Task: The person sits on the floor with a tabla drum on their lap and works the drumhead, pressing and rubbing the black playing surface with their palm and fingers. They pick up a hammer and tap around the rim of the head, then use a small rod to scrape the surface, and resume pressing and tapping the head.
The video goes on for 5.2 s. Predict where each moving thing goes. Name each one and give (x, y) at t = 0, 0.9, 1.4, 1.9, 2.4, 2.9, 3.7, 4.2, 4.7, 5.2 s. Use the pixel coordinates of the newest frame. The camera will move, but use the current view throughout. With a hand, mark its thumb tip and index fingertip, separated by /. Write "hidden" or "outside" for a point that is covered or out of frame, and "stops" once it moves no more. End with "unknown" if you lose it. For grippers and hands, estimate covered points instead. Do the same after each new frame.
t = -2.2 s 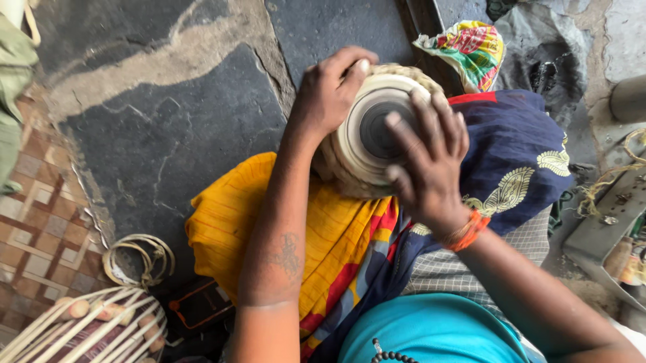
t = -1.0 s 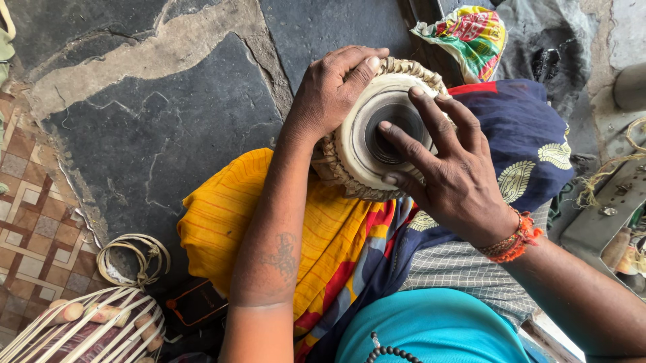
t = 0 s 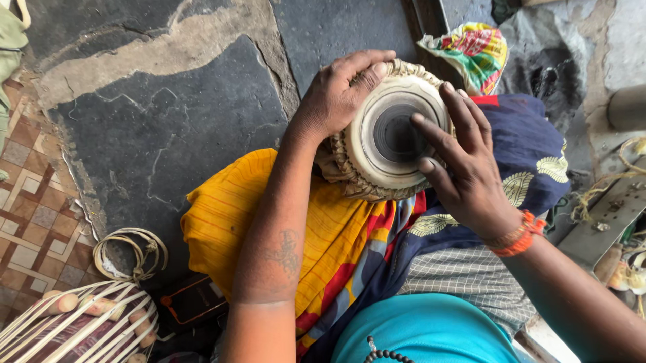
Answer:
left hand: (382, 68)/(389, 54) (383, 67)/(390, 52) (374, 61)/(374, 53) (390, 74)/(394, 51) (389, 73)/(395, 51) (387, 76)/(394, 54) (400, 77)/(404, 55) (397, 78)/(401, 61) stops
right hand: (414, 159)/(413, 114) (398, 174)/(394, 127) (392, 169)/(397, 120) (420, 147)/(420, 101) (401, 183)/(393, 132) (405, 170)/(401, 125) (444, 109)/(456, 58) (429, 154)/(432, 110) (404, 191)/(391, 142) (400, 179)/(390, 135)

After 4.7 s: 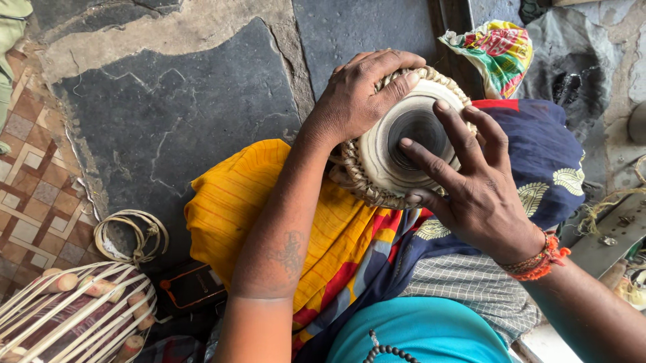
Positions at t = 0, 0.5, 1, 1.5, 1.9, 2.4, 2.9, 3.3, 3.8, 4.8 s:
left hand: (415, 78)/(416, 62) (411, 79)/(415, 63) (409, 82)/(409, 64) (417, 62)/(410, 33) (415, 76)/(419, 61) (412, 79)/(419, 61) (403, 76)/(407, 63) (409, 78)/(413, 62) (408, 75)/(416, 60) (384, 60)/(370, 46)
right hand: (411, 198)/(402, 148) (408, 185)/(402, 141) (418, 181)/(422, 135) (460, 128)/(474, 71) (422, 185)/(421, 139) (408, 191)/(408, 146) (406, 178)/(420, 130) (442, 144)/(460, 93) (403, 198)/(401, 149) (433, 148)/(449, 93)

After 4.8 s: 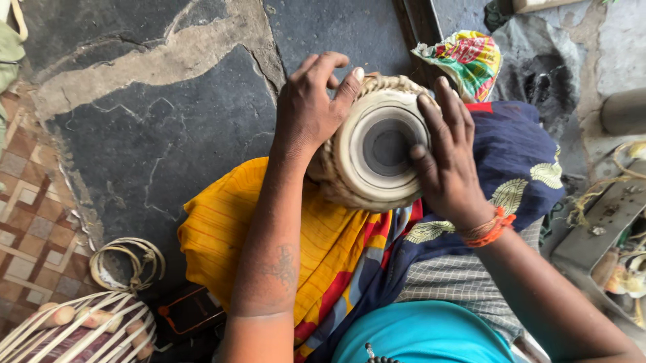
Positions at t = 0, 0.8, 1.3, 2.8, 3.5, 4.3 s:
small tabla drum with braided rim: (385, 144) (390, 143) (389, 144) (355, 142) (407, 140) (409, 142)
long metal scraper with wooden handle: hidden hidden hidden (565, 154) (565, 154) (542, 130)
left hand: (359, 74)/(345, 62) (378, 83)/(383, 69) (375, 84)/(381, 70) (389, 70)/(394, 63) (541, 126)/(547, 107) outside
right hand: (411, 152)/(420, 100) (386, 192)/(384, 145) (394, 180)/(393, 135) (556, 126)/(590, 96) outside outside

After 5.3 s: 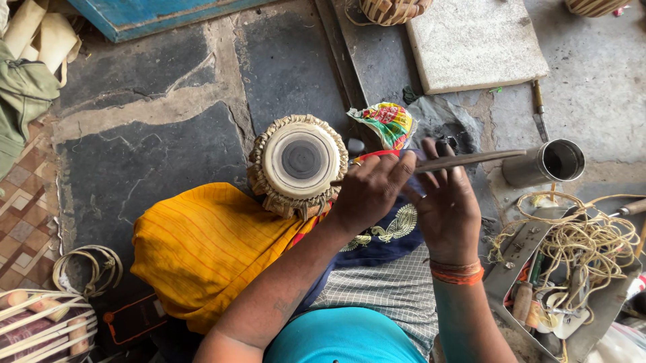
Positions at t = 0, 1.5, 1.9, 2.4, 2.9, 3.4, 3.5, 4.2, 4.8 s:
long metal scraper with wooden handle: (439, 163) (424, 179) (394, 171) (377, 211) (385, 212) (389, 221) (401, 200) (385, 165) (384, 188)
left hand: (401, 176)/(411, 151) (411, 188)/(396, 194) (393, 173)/(385, 186) (373, 208)/(367, 221) (373, 198)/(373, 216) (364, 200)/(378, 220) (365, 212)/(380, 225) (254, 131)/(256, 116) (246, 128)/(253, 114)
right hand: (455, 177)/(440, 155) (433, 177)/(430, 180) (442, 162)/(435, 168) (462, 130)/(464, 121) (465, 132)/(473, 138) (384, 185)/(375, 176) (391, 171)/(384, 164) (333, 164)/(301, 139) (330, 170)/(297, 149)

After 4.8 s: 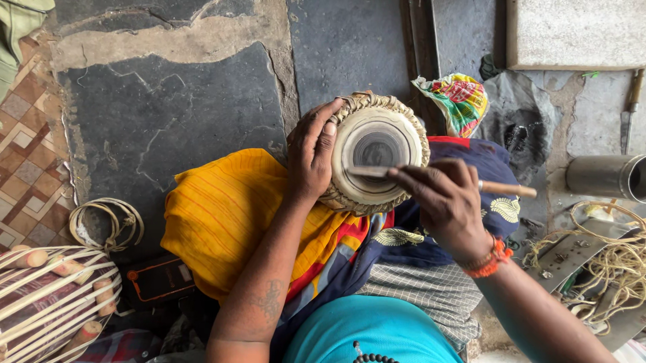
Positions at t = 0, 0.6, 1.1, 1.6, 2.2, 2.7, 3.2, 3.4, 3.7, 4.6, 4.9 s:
long metal scraper with wooden handle: (439, 182) (446, 173) (446, 176) (451, 174) (448, 168) (463, 172) (484, 203) (492, 207) (506, 206) (518, 182) (512, 183)
left hand: (328, 123)/(337, 103) (327, 124)/(336, 104) (325, 126)/(335, 106) (318, 138)/(312, 112) (319, 142)/(324, 115) (318, 145)/(324, 120) (456, 236)/(441, 193) (488, 250)/(480, 246) (491, 238)/(482, 236) (494, 207)/(500, 189) (488, 206)/(497, 187)
right hand: (422, 189)/(392, 163) (428, 180)/(401, 158) (424, 188)/(402, 160) (424, 176)/(401, 153) (419, 172)/(396, 148) (429, 183)/(408, 161) (499, 189)/(503, 177) (523, 189)/(525, 181) (552, 182)/(548, 178) (563, 171)/(559, 165) (566, 164)/(561, 162)

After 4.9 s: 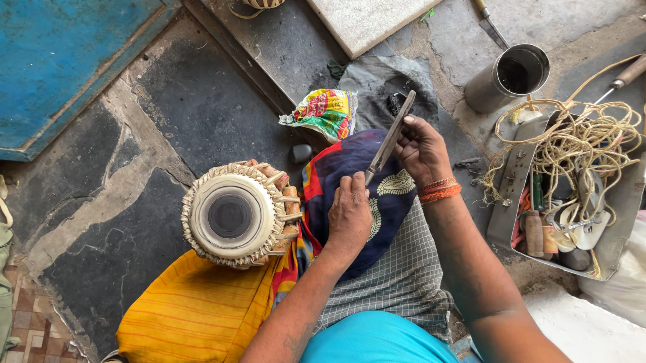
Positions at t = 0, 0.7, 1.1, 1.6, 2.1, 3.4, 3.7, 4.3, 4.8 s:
small tabla drum with braided rim: (234, 215) (234, 215) (234, 215) (234, 215) (234, 215) (244, 210) (245, 210) (245, 217) (250, 211)
long metal scraper with wooden handle: (380, 160) (361, 175) (369, 178) (371, 180) (443, 112) (442, 136) stops
left hand: (367, 193)/(361, 175) (355, 210)/(346, 198) (361, 216)/(353, 207) (360, 213)/(359, 205) (378, 224)/(366, 197) (188, 213)/(181, 204) (190, 213)/(184, 203) (202, 240)/(186, 235) (205, 181)/(203, 172)
right hand: (411, 117)/(407, 117) (408, 81)/(408, 83) (402, 85)/(406, 84) (416, 111)/(408, 98) (411, 120)/(413, 121) unknown

